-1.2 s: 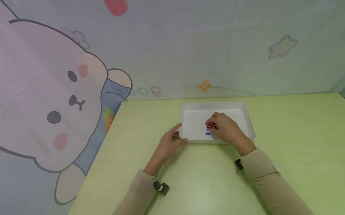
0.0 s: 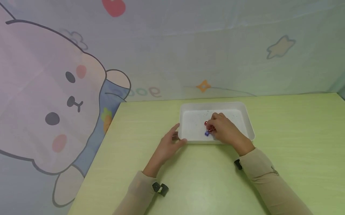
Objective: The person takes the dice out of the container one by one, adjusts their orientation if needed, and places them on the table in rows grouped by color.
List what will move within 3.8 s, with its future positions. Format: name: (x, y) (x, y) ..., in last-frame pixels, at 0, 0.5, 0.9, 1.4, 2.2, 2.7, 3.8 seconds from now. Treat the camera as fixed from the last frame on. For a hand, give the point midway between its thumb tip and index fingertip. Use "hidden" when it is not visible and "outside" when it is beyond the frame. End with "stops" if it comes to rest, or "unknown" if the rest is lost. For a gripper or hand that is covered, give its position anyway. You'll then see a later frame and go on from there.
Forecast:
red translucent die: (210, 130) (210, 128) (209, 126) (205, 128) (196, 144) (192, 154) (187, 159)
left hand: (181, 130) (182, 130) (182, 131) (182, 132) (184, 138) stops
right hand: (207, 130) (207, 128) (206, 126) (202, 130) (193, 145) (190, 152) (186, 155)

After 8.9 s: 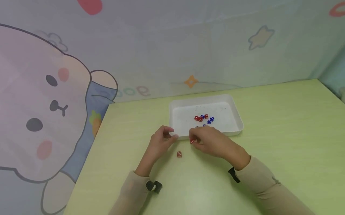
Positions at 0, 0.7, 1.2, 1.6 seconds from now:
red translucent die: (192, 142) (190, 150) (190, 153) (189, 153)
right hand: (191, 141) (189, 147) (189, 150) (189, 151)

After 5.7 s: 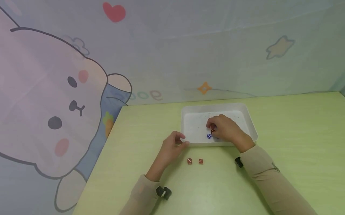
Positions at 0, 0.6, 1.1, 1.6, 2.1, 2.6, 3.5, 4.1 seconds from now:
red translucent die: (213, 130) (216, 127) (222, 139) (219, 149) (215, 155) (214, 159) stops
right hand: (208, 130) (210, 128) (215, 140) (212, 148) (209, 154) (208, 156) (207, 154) (211, 128)

